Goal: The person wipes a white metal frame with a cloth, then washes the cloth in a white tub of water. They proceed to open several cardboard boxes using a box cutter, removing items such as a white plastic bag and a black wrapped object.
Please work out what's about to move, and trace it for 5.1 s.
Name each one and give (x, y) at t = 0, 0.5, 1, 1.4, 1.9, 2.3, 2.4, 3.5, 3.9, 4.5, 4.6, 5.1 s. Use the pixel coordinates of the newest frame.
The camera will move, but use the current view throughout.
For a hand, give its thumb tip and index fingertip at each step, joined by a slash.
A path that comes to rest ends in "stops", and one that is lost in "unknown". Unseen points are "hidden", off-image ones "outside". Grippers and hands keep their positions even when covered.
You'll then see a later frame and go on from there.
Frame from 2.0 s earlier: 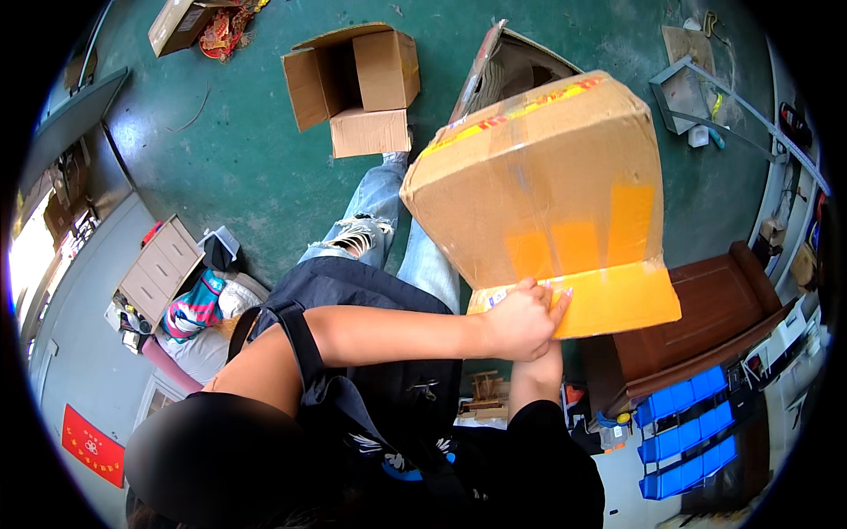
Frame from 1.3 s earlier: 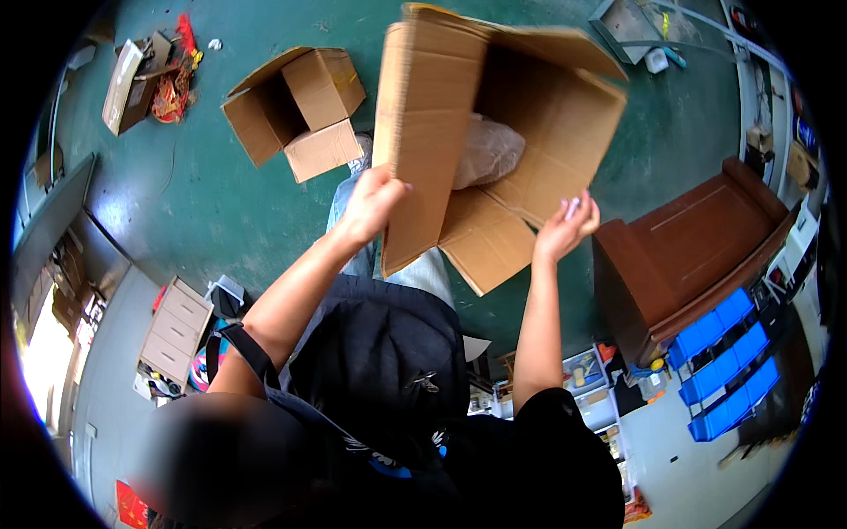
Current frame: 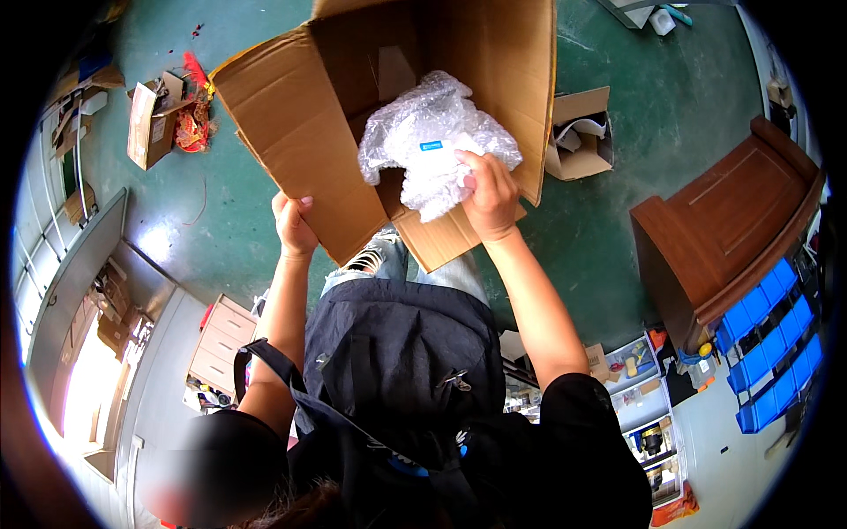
brown cardboard box with yellow tape: (404, 112) (335, 115) (292, 128) (288, 142) (358, 149) (520, 157) (541, 171) (542, 137) (493, 122) (474, 68) stops
white bubble wrap bag: (434, 143) (611, 144) (521, 97) (471, 81) hidden hidden hidden hidden hidden hidden hidden hidden
white box cutter: hidden hidden hidden (509, 119) (535, 196) (731, 172) (711, 126) (661, 179) (643, 196) (562, 350) (610, 341) (781, 272)
small white cap: hidden (591, 214) (541, 185) (503, 165) (602, 192) (705, 235) (698, 192) (618, 69) (618, 224) hidden hidden hidden
left hand: (303, 198)/(313, 191) (245, 209)/(250, 193) (212, 243)/(214, 223) (215, 251)/(219, 235) (204, 221)/(218, 201) (351, 158)/(383, 158) (373, 153)/(403, 150) (403, 153)/(424, 144) (345, 82)/(364, 85) (334, 135)/(309, 118) (386, 133)/(368, 135) (651, 74)/(592, 57)
right hand: (463, 170)/(461, 154) (598, 193)/(622, 184) (517, 126)/(543, 115) (483, 114)/(489, 106) (533, 182)/(555, 131) (704, 165)/(695, 130) (686, 126)/(675, 106) (604, 43)/(596, 45) (671, 161)/(652, 160) (554, 349)/(556, 351) (605, 339)/(603, 342) (783, 274)/(781, 264)

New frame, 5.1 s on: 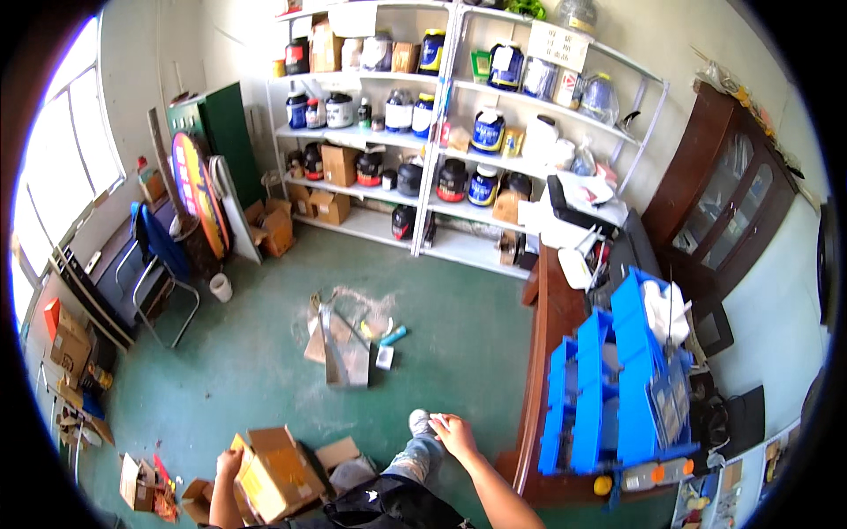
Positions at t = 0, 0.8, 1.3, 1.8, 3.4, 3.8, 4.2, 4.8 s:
white box cutter: (438, 419) (456, 100) hidden hidden hidden (254, 428) hidden hidden
left hand: (241, 449)/(235, 456) (265, 311)/(254, 306) (382, 415)/(378, 424) (375, 337)/(367, 351) (333, 474)/(328, 475) outside (301, 527)/(315, 524) (236, 470)/(226, 477)
right hand: (433, 419)/(433, 415) (452, 103)/(457, 105) (431, 75)/(434, 77) (429, 65)/(430, 67) (251, 415)/(272, 442) (262, 439)/(254, 435) (279, 464)/(276, 463) (229, 419)/(238, 436)

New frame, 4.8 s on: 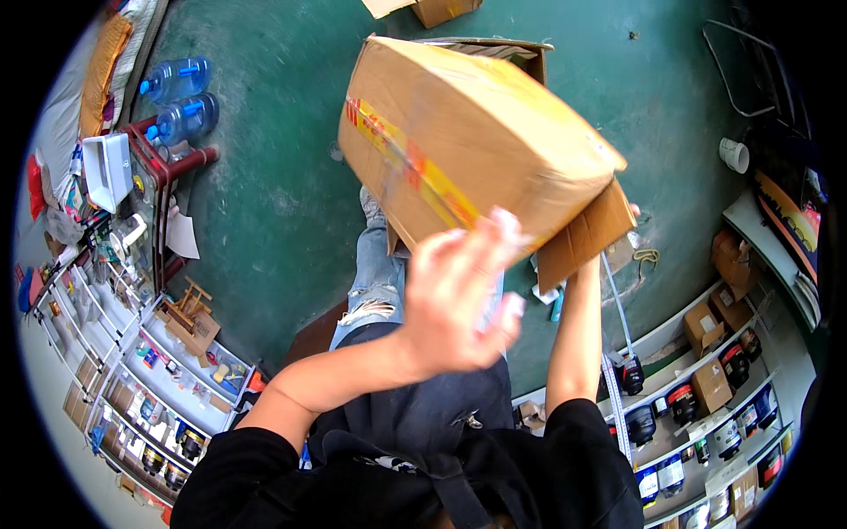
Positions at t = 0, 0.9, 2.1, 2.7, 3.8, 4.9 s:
brown cardboard box with yellow tape: (476, 152) (442, 144) (454, 130) (448, 132) (439, 142) (439, 129)
white box cutter: hidden hidden (551, 99) (544, 104) (527, 171) (473, 148)
left hand: (511, 300)/(507, 225) (502, 225)/(534, 165) (485, 91)/(509, 54) (486, 93)/(515, 56) (472, 121)/(495, 110) (384, 131)/(372, 115)
right hand: (625, 202)/(585, 177) (586, 95)/(549, 109) (565, 118)/(557, 122) (559, 122)/(558, 125) (542, 189)/(549, 166) (488, 187)/(500, 154)

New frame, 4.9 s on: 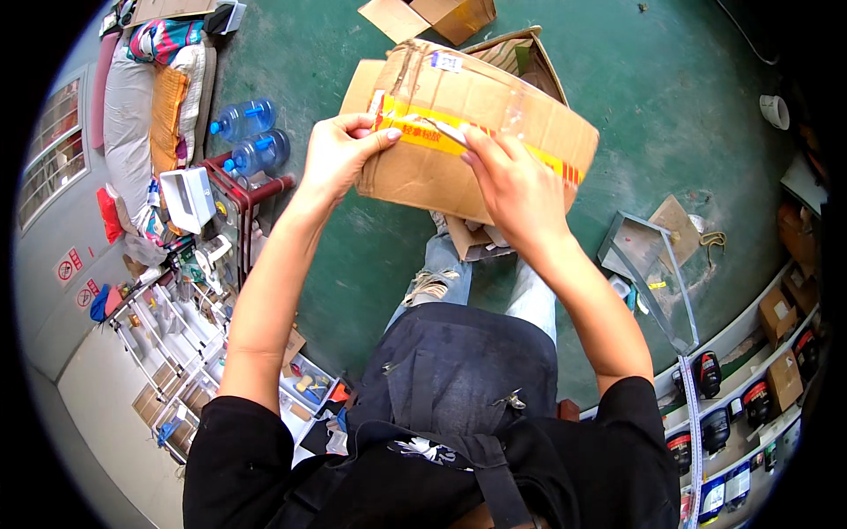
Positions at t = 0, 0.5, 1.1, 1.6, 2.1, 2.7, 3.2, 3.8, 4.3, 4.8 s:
brown cardboard box with yellow tape: (470, 132) (455, 130) (457, 138) (446, 145) (428, 124) (429, 142) (434, 142) (468, 150) (472, 148) (451, 169)
white box cutter: (450, 134) (412, 135) (425, 137) (493, 129) (543, 127) (528, 182) (508, 231) (579, 183) (572, 197) (525, 172)
left hand: (396, 136)/(389, 127) (397, 145)/(388, 146) (387, 147)/(378, 146) (364, 142)/(357, 142) (328, 127)/(329, 128) (324, 116)/(325, 117) (325, 117)/(329, 115) (365, 140)/(367, 133) (429, 206)/(428, 199) (408, 188)/(374, 205)
right hand: (469, 160)/(472, 133) (436, 145)/(431, 133) (463, 143)/(441, 129) (578, 197)/(570, 186) (546, 133)/(539, 140) (530, 189)/(525, 193) (507, 238)/(513, 216) (568, 188)/(569, 166) (512, 190)/(560, 160) (528, 173)/(535, 161)

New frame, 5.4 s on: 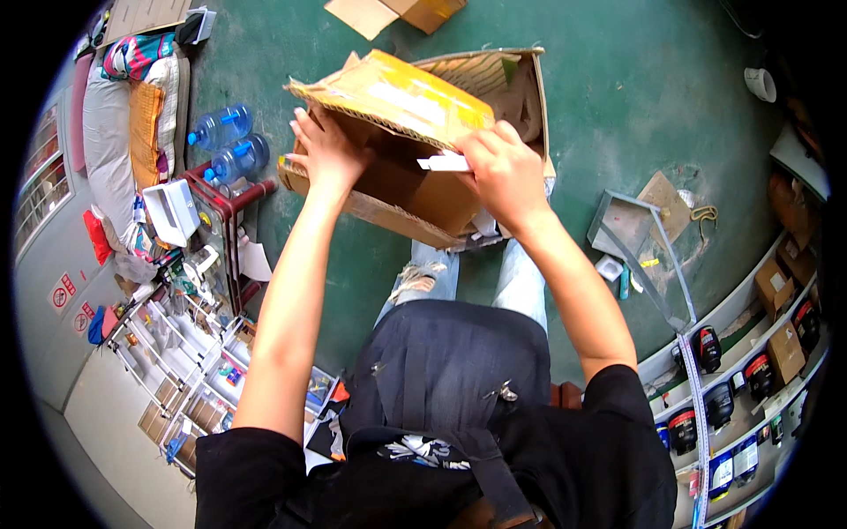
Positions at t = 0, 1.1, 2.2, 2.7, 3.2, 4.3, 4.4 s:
brown cardboard box with yellow tape: (390, 145) (353, 172) (239, 236) (197, 15) outside stops
white box cutter: (445, 164) (459, 197) (407, 269) (382, 149) (463, 111) (472, 200) (467, 210)
left hand: (367, 146)/(311, 103) (260, 166)/(283, 120) (234, 311)/(241, 289) (130, 87)/(138, 78) (276, 8)/outside (432, 166)/(434, 162) (437, 170)/(439, 167)
right hand: (462, 161)/(464, 148) (476, 189)/(470, 181) (404, 243)/(401, 237) (406, 112)/(412, 101) (447, 74)/(456, 91) (467, 199)/(474, 197) (461, 209)/(460, 211)

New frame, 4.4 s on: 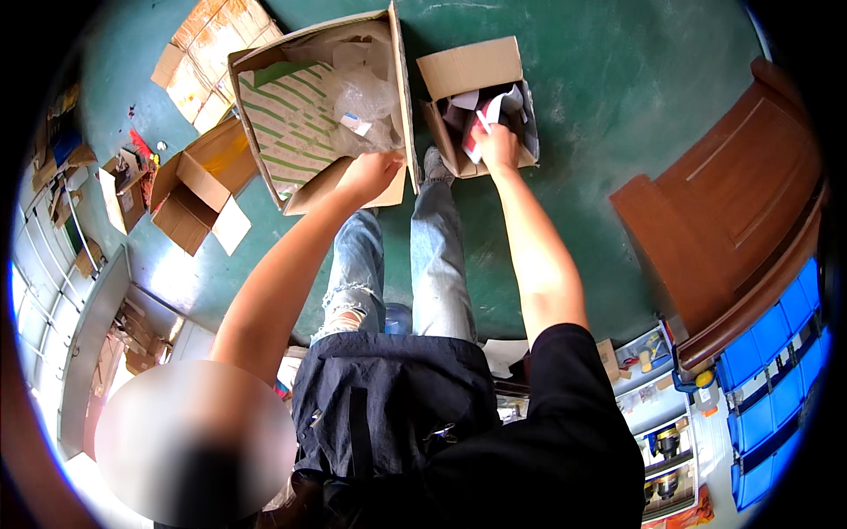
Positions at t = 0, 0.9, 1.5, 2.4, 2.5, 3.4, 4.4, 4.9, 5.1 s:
white box cutter: (483, 122) (536, 274) (515, 326) (475, 139) (470, 132) (561, 208) (352, 100) hidden hidden
small box wrapped in black plastic: (479, 112) (479, 112) (479, 112) (479, 112) (479, 112) (496, 107) (313, 241) (272, 227) (272, 232)
white and red SAVAS paper: (482, 130) (551, 205) (543, 220) (359, 79) stops
plain white paper sheet: hidden (488, 115) (483, 171) (326, 76) stops
round white disc: hidden hidden (514, 133) (480, 125) (481, 122) (496, 172) hidden hidden hidden
left hand: (397, 165)/(398, 159) (474, 155)/(477, 139) (481, 249)/(491, 212) (311, 226)/(309, 211) (322, 228)/(323, 213) (459, 150)/(453, 148) (164, 240)/(196, 219) (169, 273)/(171, 243) (169, 281)/(169, 252)
right hand: (478, 130)/(484, 132) (529, 268)/(549, 242) (508, 305)/(516, 278) (484, 145)/(486, 142) (481, 140)/(481, 139) (527, 190)/(523, 191) (328, 118)/(338, 125) (382, 111)/(374, 127) (386, 117)/(372, 130)

